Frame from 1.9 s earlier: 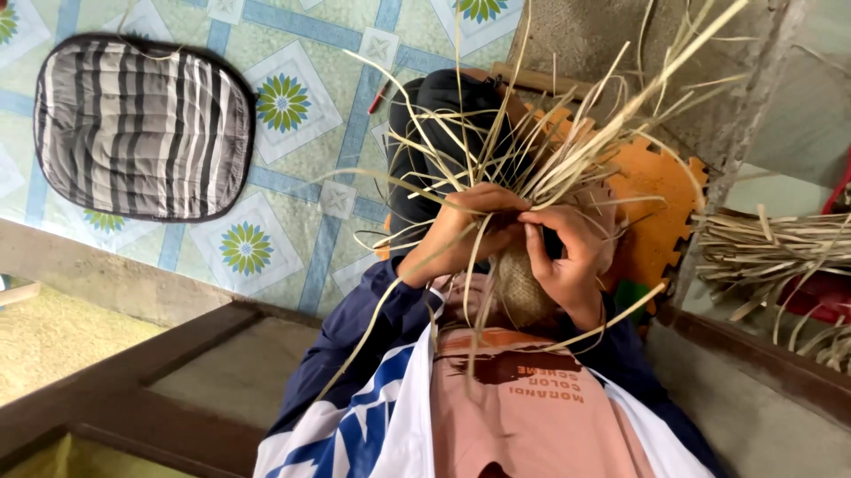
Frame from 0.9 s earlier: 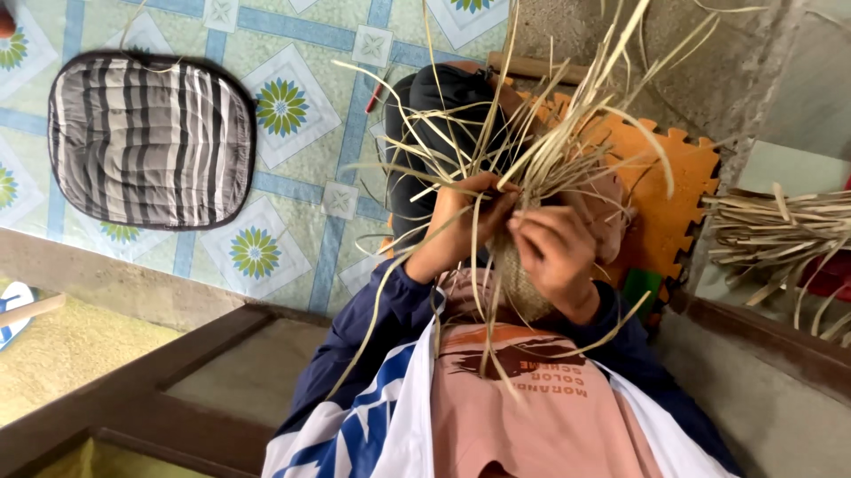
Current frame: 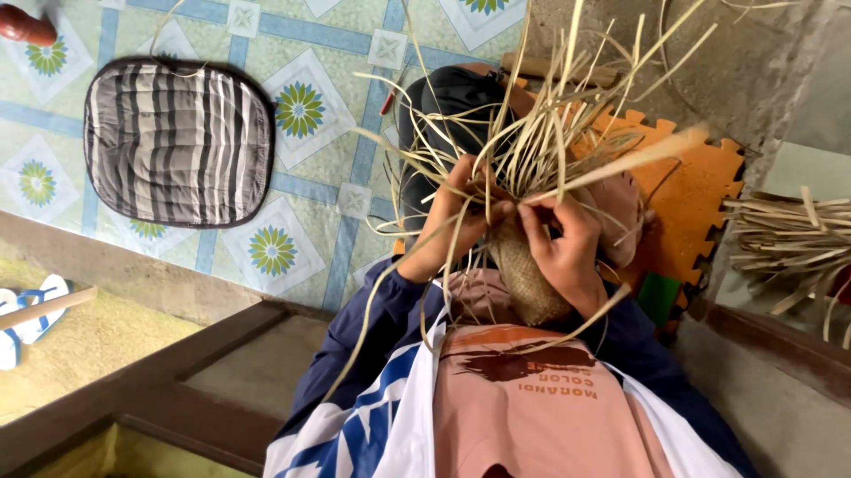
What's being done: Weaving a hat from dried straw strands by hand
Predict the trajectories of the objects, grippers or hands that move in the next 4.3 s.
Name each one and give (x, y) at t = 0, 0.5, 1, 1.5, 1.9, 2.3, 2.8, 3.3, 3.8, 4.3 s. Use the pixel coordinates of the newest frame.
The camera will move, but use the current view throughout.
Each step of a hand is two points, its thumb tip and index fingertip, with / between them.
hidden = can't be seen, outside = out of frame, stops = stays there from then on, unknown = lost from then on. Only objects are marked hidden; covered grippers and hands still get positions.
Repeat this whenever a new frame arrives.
partly woven straw hat: (520, 258) (520, 256) (509, 258) (517, 261) (519, 259) (521, 261) (523, 263) (523, 263) (520, 255) (503, 251)
left hand: (511, 206)/(494, 177) (522, 216)/(507, 187) (522, 213)/(518, 204) (522, 222)/(520, 216) (514, 215)/(525, 203) (513, 218)/(521, 205) (517, 213)/(514, 210) (522, 206)/(508, 198) (527, 202)/(511, 181) (500, 182)/(512, 187)
right hand: (520, 207)/(523, 203) (530, 219)/(546, 205) (521, 230)/(518, 227) (538, 223)/(536, 210) (541, 219)/(541, 207) (535, 205)/(548, 202) (521, 231)/(520, 234) (527, 219)/(534, 208) (534, 217)/(546, 208) (509, 218)/(507, 214)

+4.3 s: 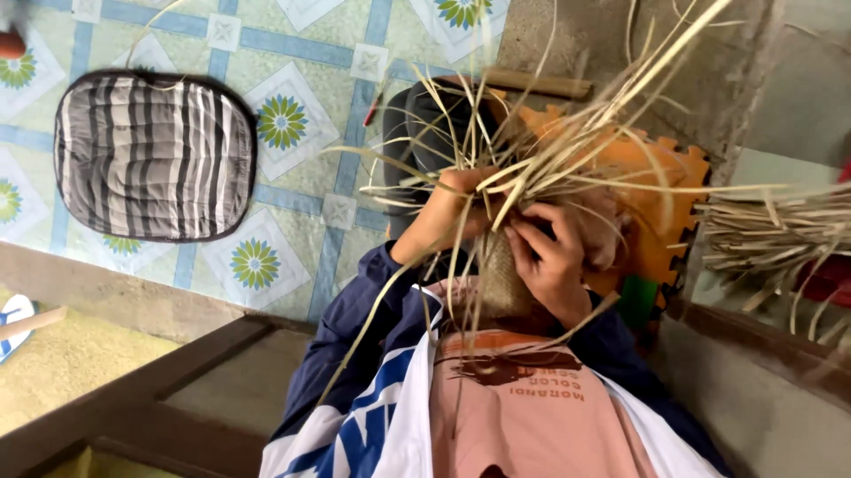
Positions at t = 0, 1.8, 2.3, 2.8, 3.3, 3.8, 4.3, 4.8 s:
partly woven straw hat: (504, 256) (472, 84) (431, 145) (531, 245) (537, 260) (530, 269) (525, 269) (527, 277)
left hand: (502, 188)/(514, 194) (383, 8)/outside (368, 83)/(371, 65) (522, 201)/(523, 182) (531, 226)/(532, 208) (525, 244)/(528, 233) (527, 237)/(542, 223) (523, 241)/(535, 223)
right hand: (511, 223)/(508, 219) (506, 353)/(469, 345) unknown

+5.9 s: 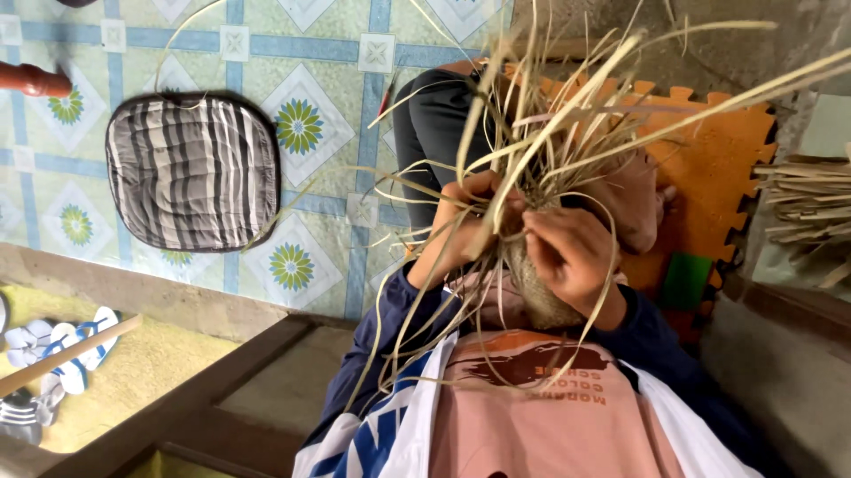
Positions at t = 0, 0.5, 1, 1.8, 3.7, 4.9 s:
left hand: (522, 205)/(517, 206) (512, 200)/(502, 191) (507, 207)/(492, 188) (510, 202)/(487, 181) unknown
right hand: (526, 226)/(524, 217) (520, 217)/(518, 211) (520, 210)/(517, 206) (525, 230)/(549, 220) unknown

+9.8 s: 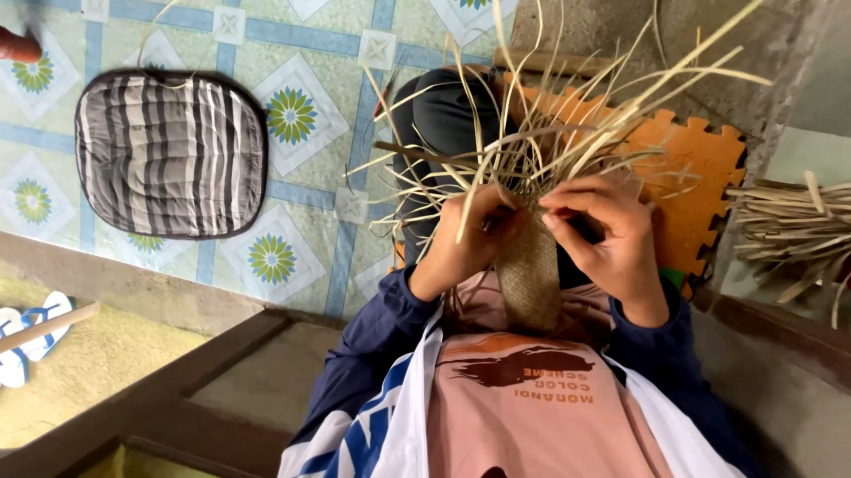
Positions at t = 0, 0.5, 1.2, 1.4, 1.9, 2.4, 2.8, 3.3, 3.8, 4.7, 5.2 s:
left hand: (522, 219)/(519, 209) (508, 219)/(518, 213) (511, 218)/(508, 212) (508, 216)/(505, 197) (510, 216)/(503, 183) (522, 224)/(514, 191) (507, 214)/(497, 186) (522, 212)/(507, 190) (521, 225)/(527, 214) stops
right hand: (541, 217)/(544, 203) (554, 193)/(557, 198) (502, 247)/(501, 244) (508, 246)/(504, 248) (498, 236)/(516, 219) (550, 183)/(559, 190) (543, 212)/(551, 198) (519, 242)/(521, 243) (550, 205)/(552, 203) (547, 210)/(555, 204) (539, 206)/(540, 204)

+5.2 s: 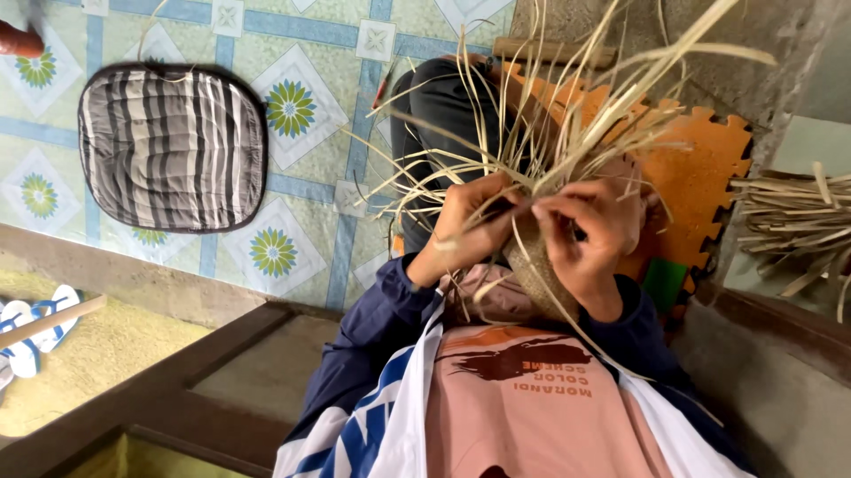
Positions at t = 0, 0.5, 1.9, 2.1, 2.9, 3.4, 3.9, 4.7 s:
left hand: (526, 206)/(524, 206) (523, 200)/(518, 185) (518, 203)/(502, 189) (514, 198)/(499, 188) (526, 211)/(525, 190) (517, 200)/(523, 194) (517, 196)/(522, 187) (518, 198)/(510, 191)
right hand: (541, 199)/(541, 197) (504, 232)/(519, 212) (520, 213)/(519, 211) (523, 216)/(515, 221) (519, 211)/(536, 181) (536, 203)/(541, 188) (532, 189)/(537, 181) (525, 207)/(524, 200)

